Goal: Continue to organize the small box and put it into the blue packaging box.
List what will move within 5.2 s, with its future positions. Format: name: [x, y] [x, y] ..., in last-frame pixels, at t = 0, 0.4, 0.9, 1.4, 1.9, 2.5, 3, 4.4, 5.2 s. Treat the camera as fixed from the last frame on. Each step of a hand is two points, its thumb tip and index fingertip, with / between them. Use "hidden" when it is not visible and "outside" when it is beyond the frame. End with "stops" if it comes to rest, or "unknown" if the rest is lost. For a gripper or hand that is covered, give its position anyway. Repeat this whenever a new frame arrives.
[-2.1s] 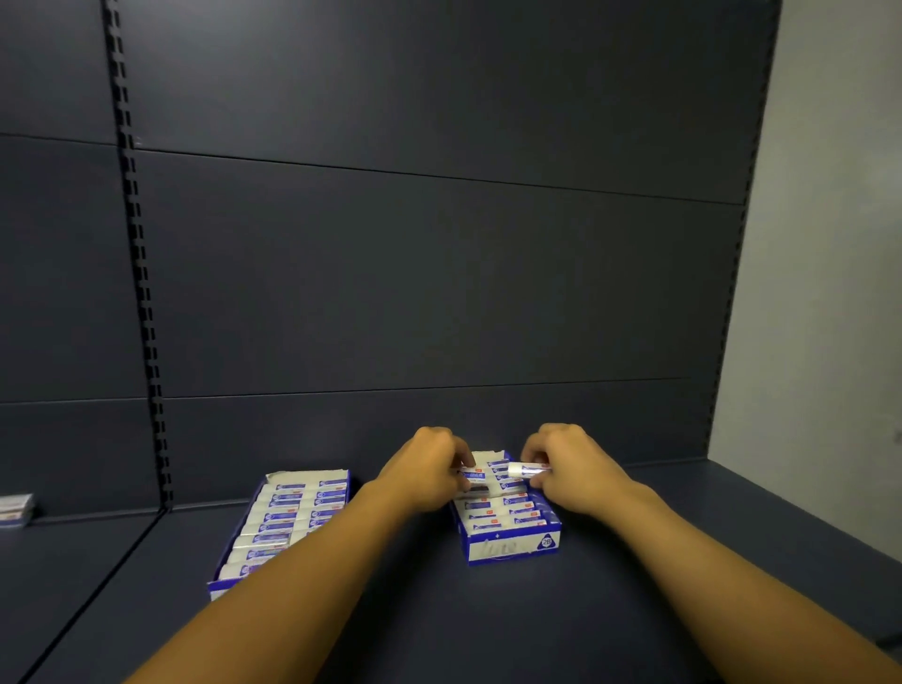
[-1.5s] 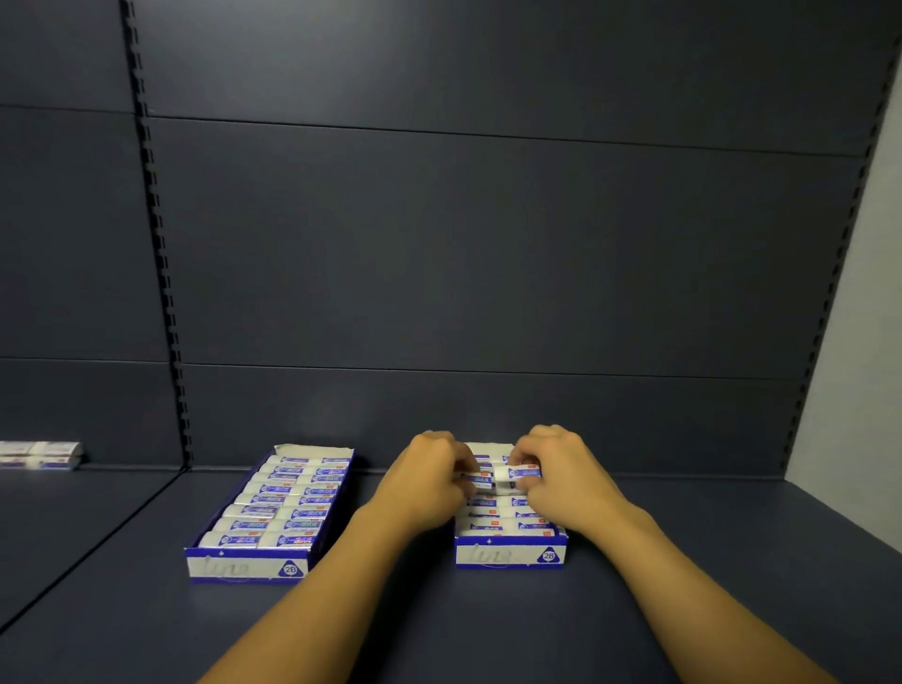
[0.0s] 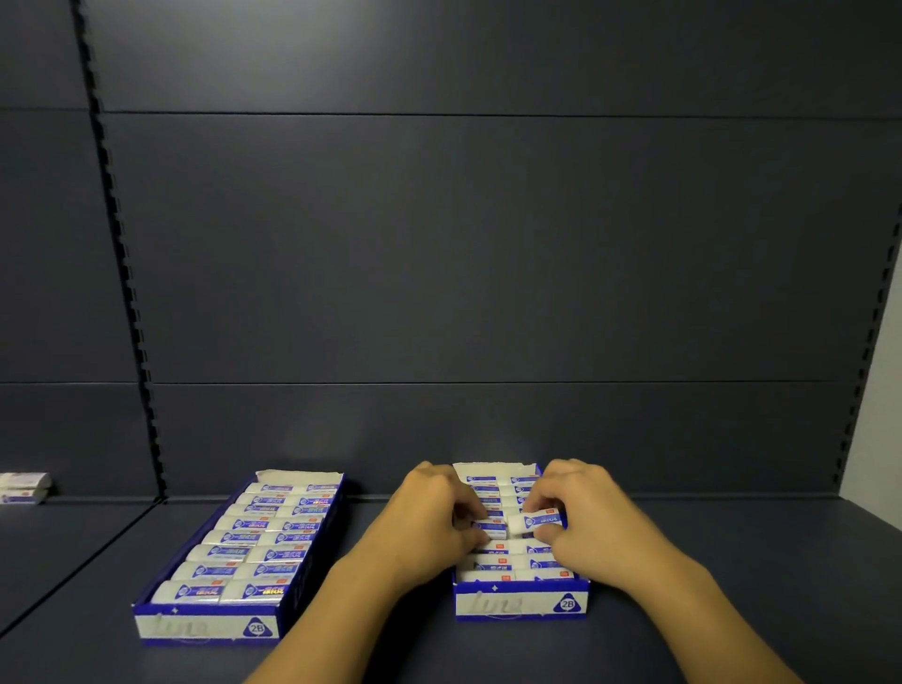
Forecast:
left hand: [493, 528]/[492, 499] [492, 526]/[489, 499] [457, 495]/[461, 483] [318, 512]/[326, 497] outside outside outside outside outside
right hand: [528, 525]/[516, 502] [525, 531]/[515, 505] [530, 499]/[517, 475] [427, 509]/[412, 498] [187, 540]/[167, 533] outside outside outside outside

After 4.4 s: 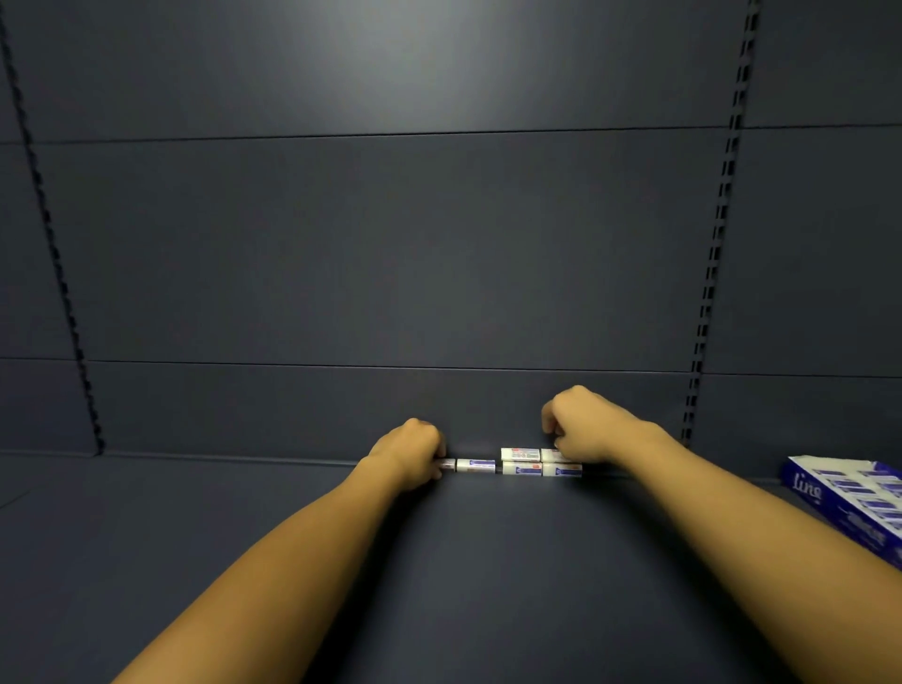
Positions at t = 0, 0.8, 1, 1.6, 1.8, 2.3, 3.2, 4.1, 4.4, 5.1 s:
small white and blue box: [445, 464] [397, 482] [393, 482] [460, 450] [524, 450] [787, 511] outside outside outside outside
small white and blue box: [476, 465] [470, 464] [467, 465] [531, 455] [600, 458] outside outside outside outside outside
left hand: [431, 469]/[437, 460] [377, 482]/[387, 476] [388, 487]/[388, 472] [453, 454]/[458, 450] [516, 459]/[518, 451] [762, 516]/[771, 509] outside outside outside outside
right hand: [572, 437]/[553, 435] [486, 464]/[478, 464] [483, 465]/[474, 465] [539, 463]/[535, 455] [613, 467]/[604, 457] outside outside outside outside outside

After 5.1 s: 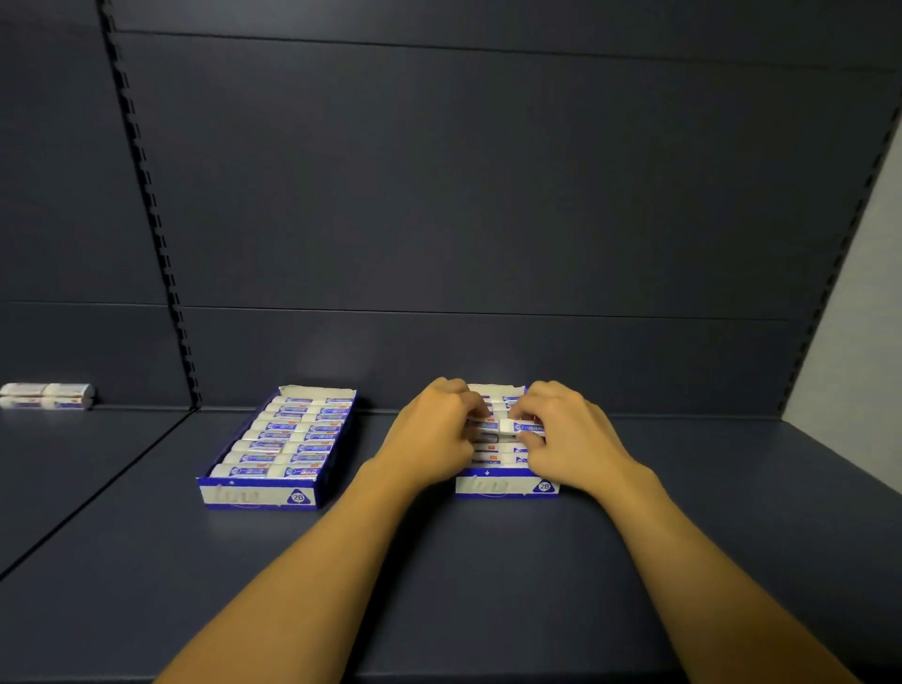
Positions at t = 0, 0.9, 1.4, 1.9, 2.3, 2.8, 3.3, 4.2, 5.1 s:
small white and blue box: [483, 424] [485, 442] [486, 444] [484, 443] [482, 445] hidden hidden hidden hidden
small white and blue box: [521, 426] [527, 433] [523, 440] [521, 443] [517, 445] hidden hidden hidden hidden
left hand: [467, 436]/[484, 407] [481, 445]/[487, 424] [481, 447]/[486, 427] [485, 436]/[485, 422] [448, 407]/[456, 398] [308, 402]/[319, 387] [42, 482]/[66, 475] outside outside
right hand: [522, 440]/[512, 415] [522, 441]/[514, 416] [521, 447]/[514, 426] [519, 451]/[514, 432] [517, 430]/[510, 418] [458, 411]/[449, 396] [306, 453]/[291, 439] outside [44, 399]/[44, 387]

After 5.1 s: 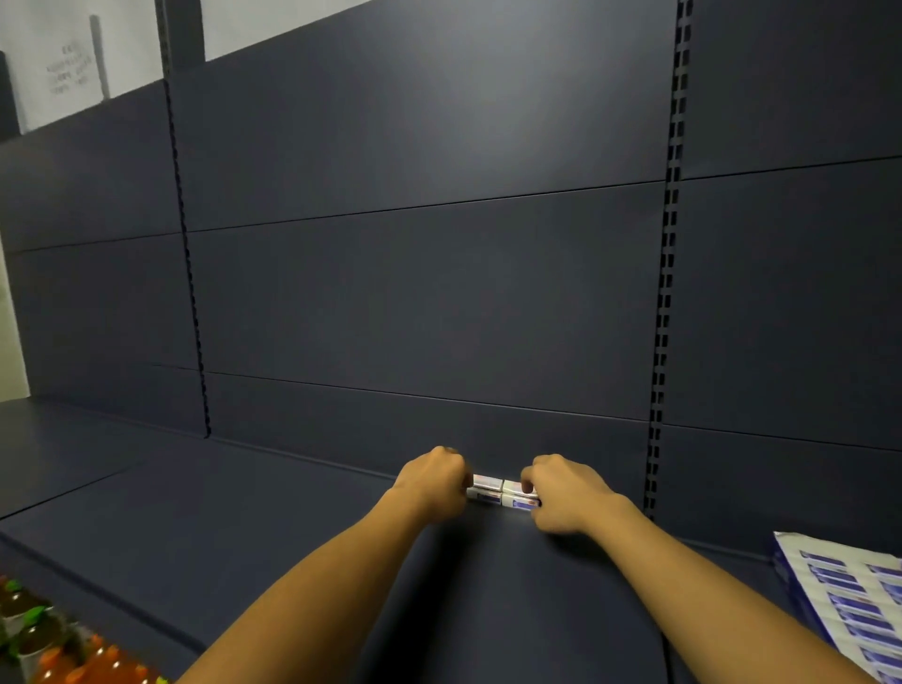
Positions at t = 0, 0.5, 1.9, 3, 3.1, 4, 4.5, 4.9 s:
small white and blue box: [486, 482] [495, 484] [490, 481] [900, 662] outside outside outside outside
small white and blue box: [517, 488] [520, 489] [527, 493] outside outside hidden outside outside
left hand: [457, 488]/[463, 483] [481, 476]/[482, 473] [480, 495]/[485, 480] [883, 678]/[886, 631] outside outside outside outside
right hand: [542, 504]/[530, 490] [539, 491]/[529, 480] [528, 506]/[528, 492] outside outside unknown

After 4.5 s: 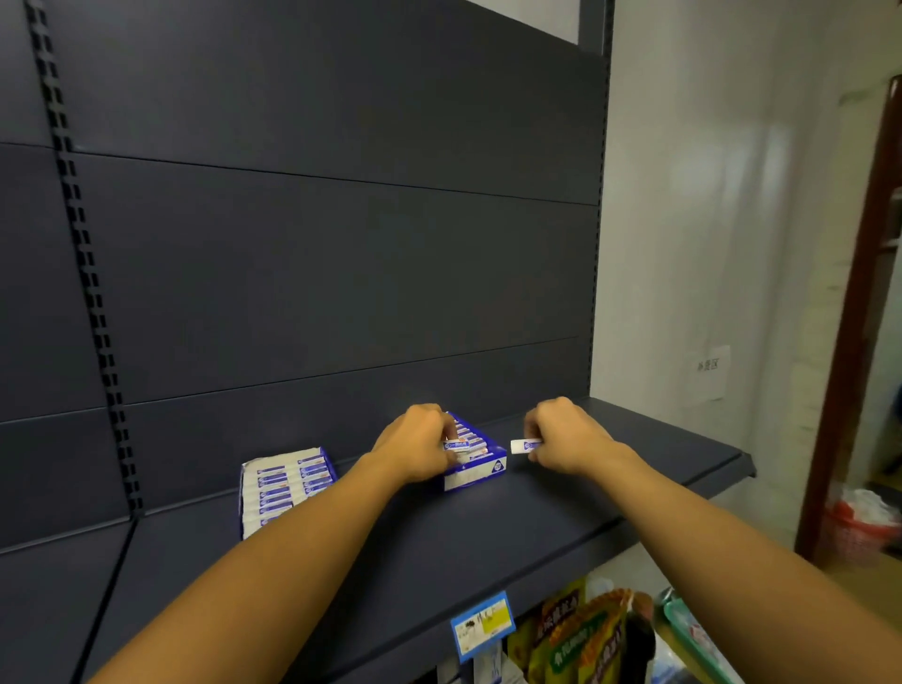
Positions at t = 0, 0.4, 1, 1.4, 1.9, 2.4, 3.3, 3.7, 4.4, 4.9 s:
small white and blue box: [526, 446] [492, 425] [477, 417] [474, 435] [476, 437] [477, 443] [479, 451] hidden hidden hidden
left hand: [461, 454]/[453, 434] [447, 442]/[443, 426] [454, 438]/[446, 428] [450, 452]/[449, 437] [451, 459]/[449, 442] [451, 457]/[451, 446] [395, 438]/[395, 432] [276, 464]/[282, 461] outside outside
right hand: [534, 453]/[531, 447] [493, 434]/[492, 424] [474, 429]/[469, 416] [473, 449]/[465, 432] [474, 449]/[465, 433] [474, 456]/[463, 440] [464, 432]/[458, 426] [418, 434]/[407, 428] [194, 575]/[183, 570] [58, 594]/[46, 590]

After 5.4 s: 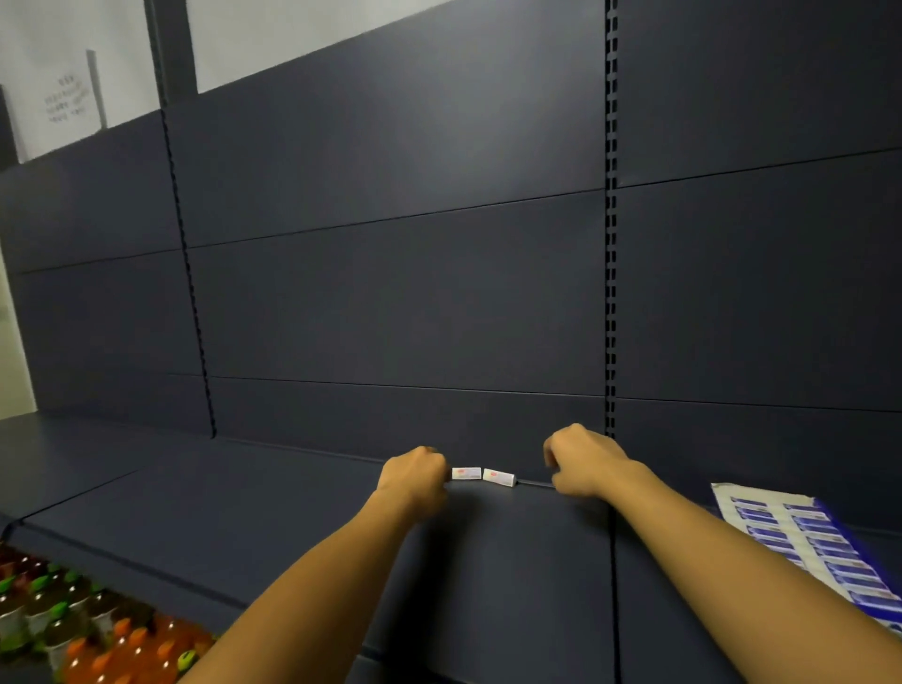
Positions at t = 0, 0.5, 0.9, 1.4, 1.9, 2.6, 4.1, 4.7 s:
small white and blue box: [467, 474] [467, 474] [471, 473] [463, 457] [465, 456] [602, 514] outside outside
small white and blue box: [499, 478] [499, 478] [495, 478] [496, 478] [506, 484] [680, 555] outside outside
left hand: [436, 482]/[442, 476] [457, 467]/[451, 461] [457, 468]/[450, 472] [450, 461]/[456, 451] [452, 459]/[455, 454] [587, 516]/[589, 508] outside outside
right hand: [570, 473]/[556, 469] [532, 468]/[528, 466] [509, 469]/[511, 467] [508, 475]/[509, 473] [518, 480]/[515, 474] [691, 565]/[700, 554] outside outside

